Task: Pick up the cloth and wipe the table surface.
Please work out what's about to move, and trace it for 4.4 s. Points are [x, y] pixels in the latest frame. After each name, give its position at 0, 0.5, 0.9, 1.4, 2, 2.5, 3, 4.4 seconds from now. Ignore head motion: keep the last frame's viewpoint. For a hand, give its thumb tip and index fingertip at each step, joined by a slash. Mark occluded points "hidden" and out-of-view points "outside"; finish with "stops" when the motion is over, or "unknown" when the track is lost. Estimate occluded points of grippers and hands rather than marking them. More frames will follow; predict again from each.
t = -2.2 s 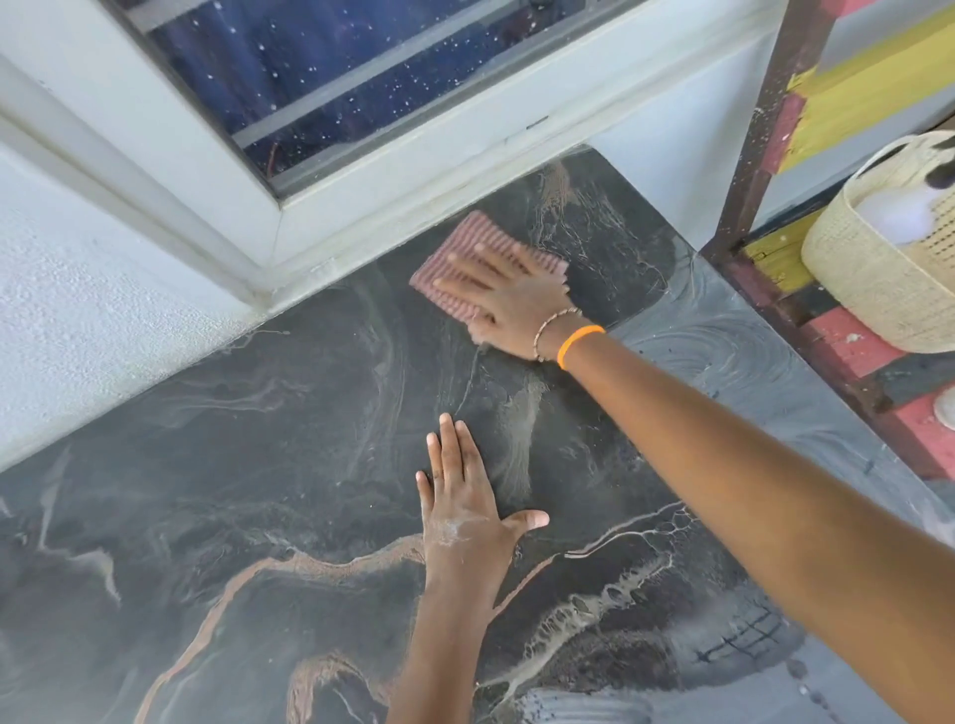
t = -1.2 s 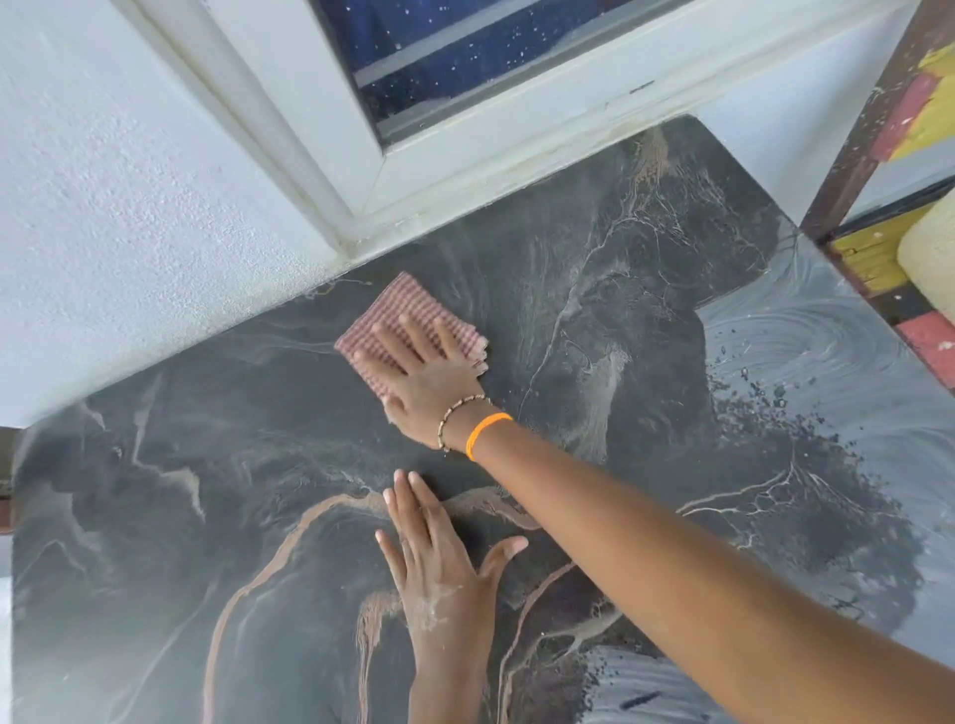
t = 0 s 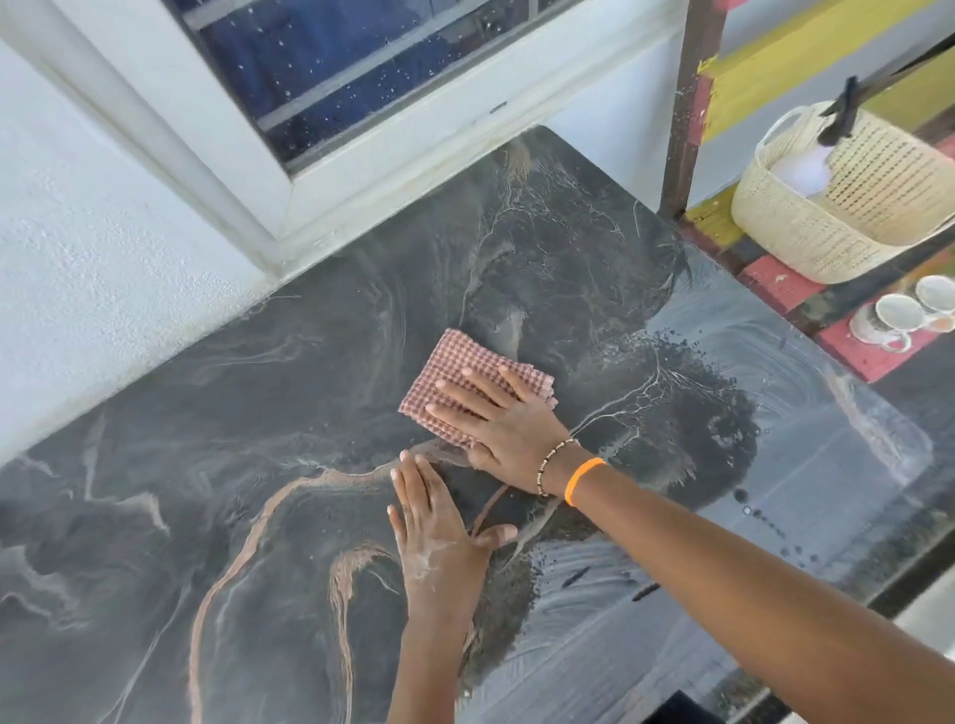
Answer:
red checkered cloth: [472, 390] [732, 288] [518, 413] [416, 493] outside outside outside outside
left hand: [512, 510]/[412, 447] [562, 544]/[440, 451] [506, 558]/[401, 488] [323, 715]/[192, 691] outside outside outside outside
right hand: [474, 446]/[437, 407] [696, 311]/[701, 267] [491, 473]/[480, 415] [382, 542]/[386, 475] outside outside outside outside

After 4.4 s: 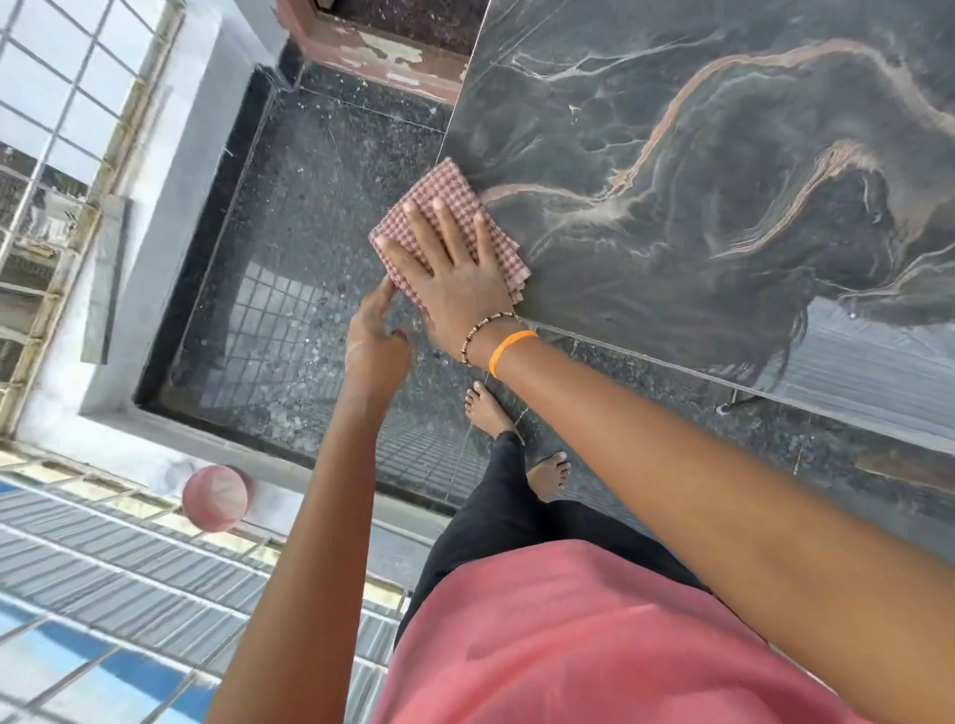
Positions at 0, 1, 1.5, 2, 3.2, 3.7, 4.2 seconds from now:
red checkered cloth: [448, 239] [732, 327] [450, 237] [725, 333] outside [903, 327] outside
left hand: [397, 339]/[391, 274] [457, 368]/[431, 283] [403, 418]/[355, 344] [565, 380]/[580, 293] [789, 408]/[853, 324] [798, 407]/[834, 281] [854, 437]/[918, 310]
right hand: [429, 308]/[386, 234] [679, 376]/[685, 305] [437, 285]/[393, 230] [700, 384]/[686, 319] outside [838, 344]/[874, 284] outside

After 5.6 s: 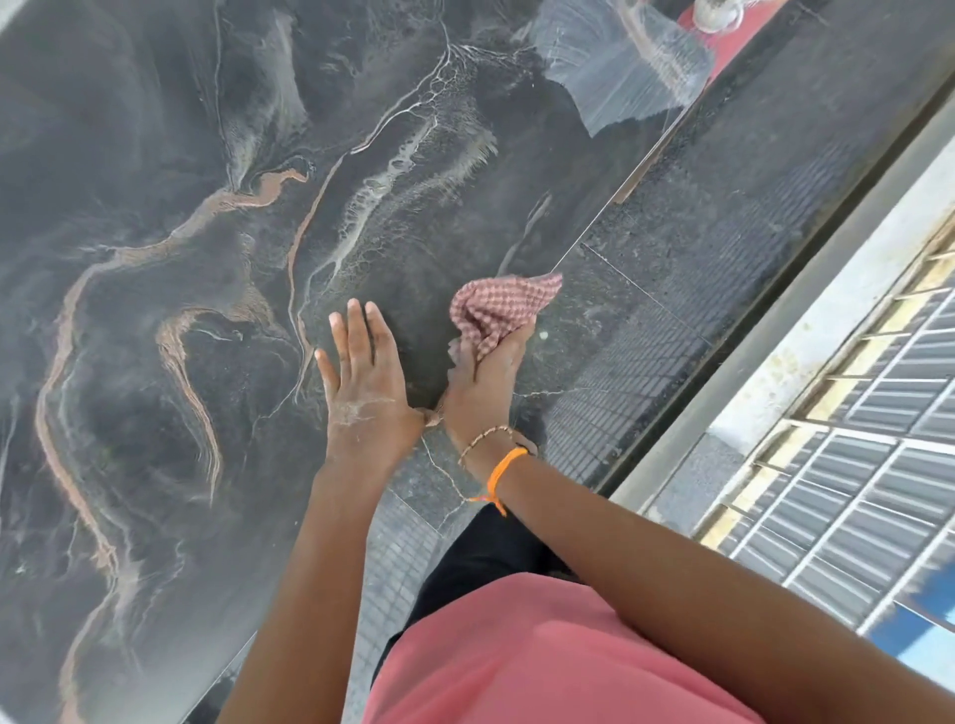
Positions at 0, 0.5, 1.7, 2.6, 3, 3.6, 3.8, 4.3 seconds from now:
red checkered cloth: [498, 309] [675, 49] [468, 78] [490, 255] [604, 138] [774, 49] outside outside
left hand: [437, 400]/[364, 298] [548, 265]/[488, 166] [607, 195]/[484, 121] [503, 318]/[404, 292] [590, 281]/[511, 244] [818, 69]/[771, 55] outside outside
right hand: [464, 339]/[531, 313] [649, 108]/[708, 52] [493, 120]/[436, 86] [532, 303]/[473, 285] [669, 158]/[585, 166] [807, 11]/outside outside outside

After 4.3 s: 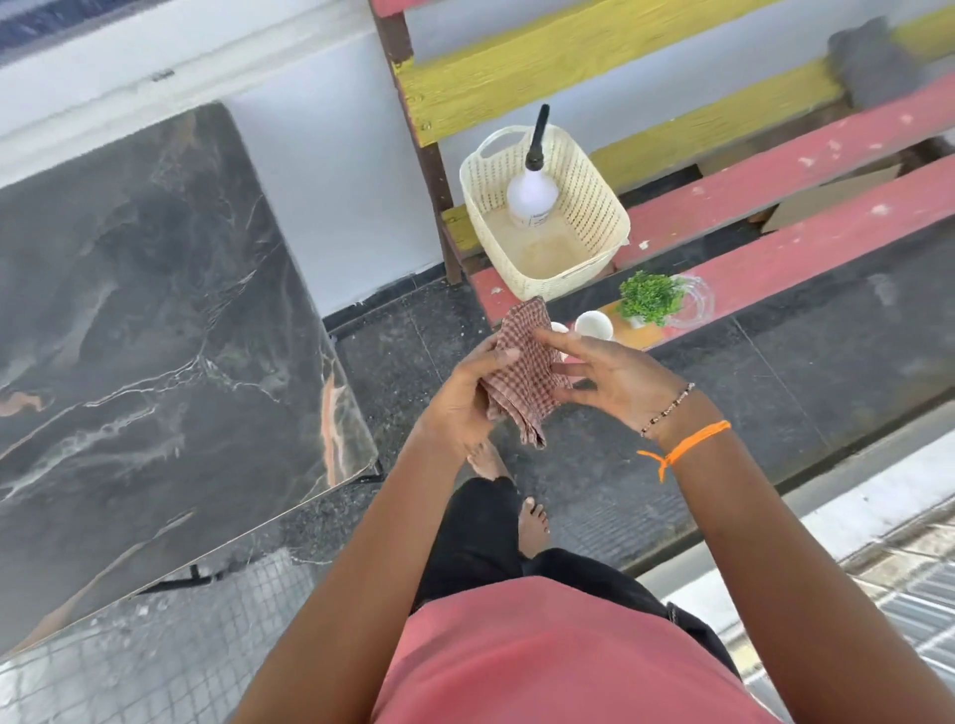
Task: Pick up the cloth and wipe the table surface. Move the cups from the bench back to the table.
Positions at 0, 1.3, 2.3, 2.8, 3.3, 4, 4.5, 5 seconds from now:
red checkered cloth: [524, 369] [547, 241] [543, 252] stops
white cup: [557, 337] [557, 337] [551, 339] [502, 330] [173, 546] outside outside outside
white cup: [592, 328] [592, 328] [589, 322] [548, 303] [247, 448] outside outside outside
left hand: [525, 354]/[536, 338] [523, 202]/[520, 193] [557, 358]/[568, 366] [513, 343]/[536, 353] [234, 527]/[271, 549] outside outside outside
right hand: [564, 336]/[535, 333] [586, 222]/[576, 222] [582, 351]/[584, 350] [549, 326]/[563, 337] [273, 460]/[298, 496] outside outside outside

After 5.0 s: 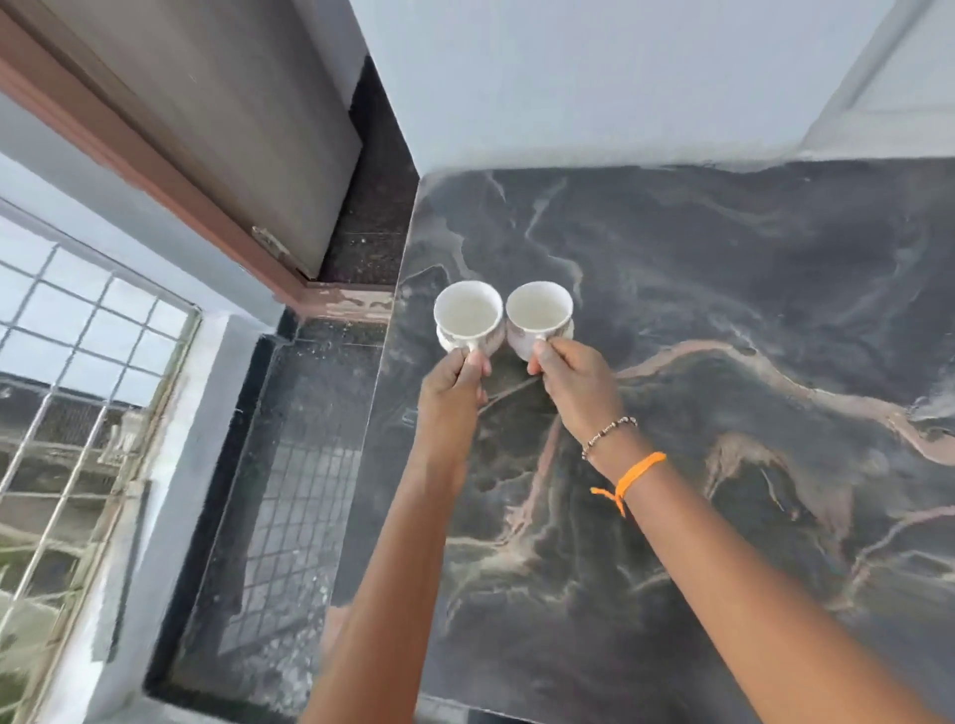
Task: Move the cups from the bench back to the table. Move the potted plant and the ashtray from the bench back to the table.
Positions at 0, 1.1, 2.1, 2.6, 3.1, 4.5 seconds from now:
white cup: [469, 316] [442, 187] [467, 198] stops
white cup: [539, 316] [512, 192] stops
left hand: [476, 353]/[487, 377] [440, 219]/[451, 234] [848, 493]/[872, 487] outside outside outside
right hand: [538, 340]/[534, 375] [504, 216]/[492, 235] outside/[929, 505] outside outside outside

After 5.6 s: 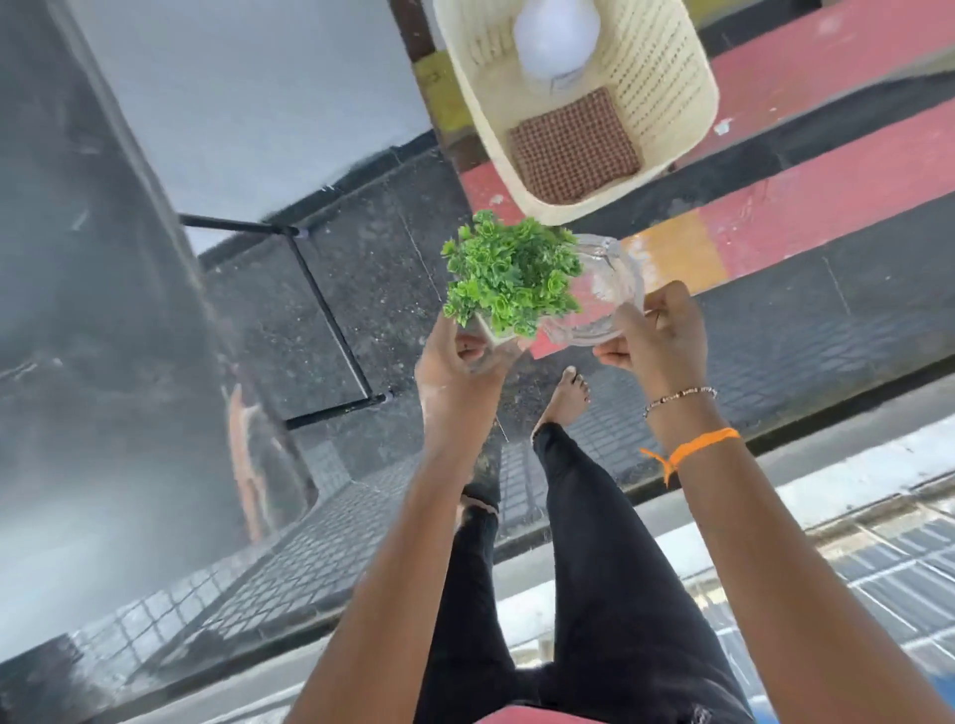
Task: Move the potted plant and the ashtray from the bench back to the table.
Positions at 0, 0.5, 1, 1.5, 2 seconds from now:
small green potted plant: [510, 279] outside outside outside outside
clear glass ashtray: [594, 290] [156, 426] outside outside outside
left hand: [518, 340]/[487, 344] [17, 538]/[12, 504] outside outside outside
right hand: [620, 309]/[641, 311] [202, 439]/[213, 448] outside outside outside

